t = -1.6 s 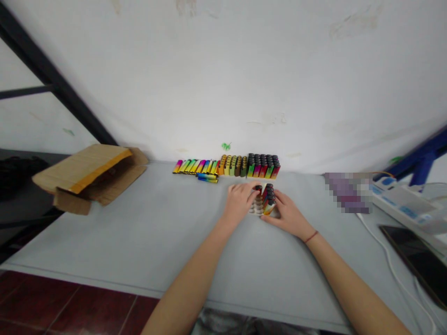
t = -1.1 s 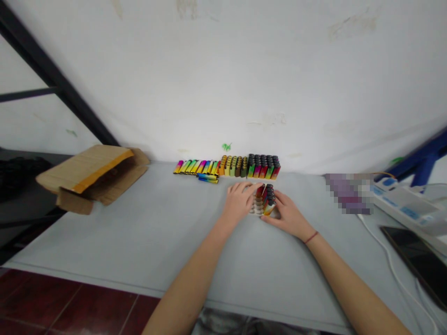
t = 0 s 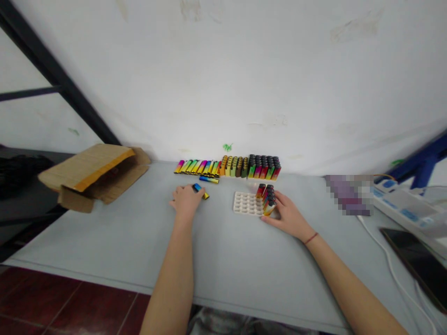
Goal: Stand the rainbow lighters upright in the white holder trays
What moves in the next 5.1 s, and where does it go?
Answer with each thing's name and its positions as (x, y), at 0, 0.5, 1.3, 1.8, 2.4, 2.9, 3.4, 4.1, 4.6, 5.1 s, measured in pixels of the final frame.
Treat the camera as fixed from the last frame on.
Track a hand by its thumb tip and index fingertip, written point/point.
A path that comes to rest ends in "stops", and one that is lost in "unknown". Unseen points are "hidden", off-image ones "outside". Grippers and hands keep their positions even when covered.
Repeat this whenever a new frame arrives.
blue and yellow lighter: (200, 191) (208, 177) (209, 182) (213, 186) (237, 184) (254, 194) (260, 196) stops
left hand: (204, 189)/(195, 189) (211, 177)/(210, 173) (205, 178)/(212, 186) (209, 179)/(215, 189) (237, 182)/(240, 182) (254, 196)/(257, 190) (260, 196)/(264, 190) (215, 185)/(216, 189) (210, 188)/(207, 188) (219, 175)/(220, 181)

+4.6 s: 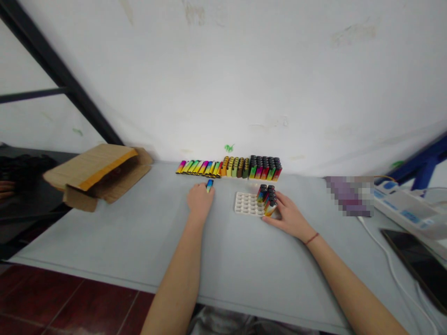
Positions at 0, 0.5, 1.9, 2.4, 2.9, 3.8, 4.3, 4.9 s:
blue and yellow lighter: (209, 186) (218, 177) hidden (223, 190) (223, 189) (255, 195) (260, 196) (262, 198)
left hand: (212, 188)/(208, 188) (221, 175)/(221, 181) unknown

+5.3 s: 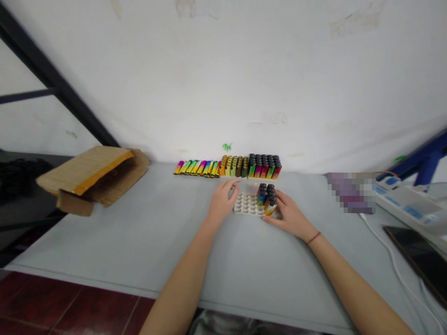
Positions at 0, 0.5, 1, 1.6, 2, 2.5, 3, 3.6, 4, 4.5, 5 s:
magenta and yellow lighter: (179, 167) (179, 167) (179, 166) (227, 176) (229, 191) (226, 193) (226, 194) (225, 194) (225, 192) (249, 195) (258, 202)
left hand: (241, 189)/(246, 184) (169, 166)/(169, 167) (180, 167)/(178, 170) (235, 172)/(228, 175) (227, 178)/(234, 190) (223, 179)/(227, 197) (223, 183)/(227, 198) (221, 183)/(226, 197) (222, 180)/(229, 193) (253, 196)/(253, 191) (260, 204)/(259, 197)

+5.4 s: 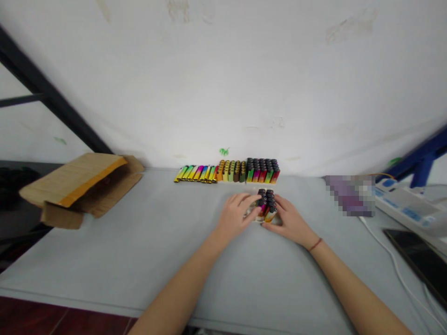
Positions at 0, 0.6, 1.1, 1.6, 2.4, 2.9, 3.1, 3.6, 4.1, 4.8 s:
green and yellow lighter: (188, 172) (188, 172) (188, 172) (187, 174) (182, 193) (190, 195) (185, 192) (189, 194) (247, 238) (229, 219)
white and yellow lighter: hidden hidden (176, 193) (201, 193) stops
green and yellow lighter: hidden hidden (182, 192) (206, 192) stops
green and yellow lighter: hidden hidden (188, 192) (212, 192) stops
red and yellow lighter: hidden hidden hidden hidden (187, 186) (196, 193) stops
left hand: (258, 207)/(260, 197) (187, 172)/(190, 167) (185, 196)/(189, 189) (188, 174)/(189, 170) (186, 190)/(186, 185) (195, 194)/(198, 187) (190, 188)/(187, 184) (184, 191)/(189, 190) (240, 226)/(230, 212) (227, 215)/(223, 211)

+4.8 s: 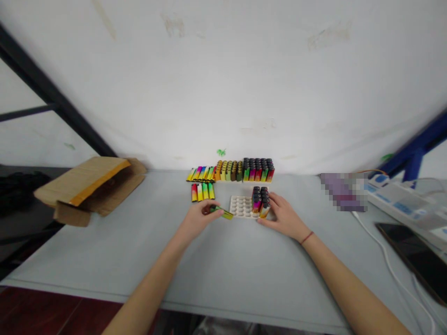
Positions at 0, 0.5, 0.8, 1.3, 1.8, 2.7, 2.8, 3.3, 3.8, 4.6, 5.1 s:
green and yellow lighter: (221, 211) (210, 183) (210, 187) (217, 190) (216, 193) (215, 198) (217, 197) (233, 189) (251, 207) (256, 210) (258, 210)
left hand: (224, 211)/(220, 209) (219, 174)/(214, 180) (219, 180)/(214, 187) (213, 178)/(218, 187) unknown

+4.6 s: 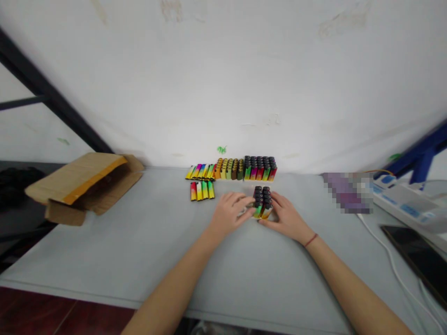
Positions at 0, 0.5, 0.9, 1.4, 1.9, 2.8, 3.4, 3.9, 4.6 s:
red and yellow lighter: (193, 191) (194, 193) (184, 188) (200, 182) (208, 195) (208, 195) (215, 194) (247, 197) (250, 194)
left hand: (249, 205)/(250, 199) (196, 191)/(193, 192) (190, 189)/(191, 187) (208, 178)/(201, 182) (205, 180)/(209, 199) (206, 184)/(209, 199) (214, 185)/(218, 191) (247, 195)/(249, 192) (246, 196)/(251, 186)

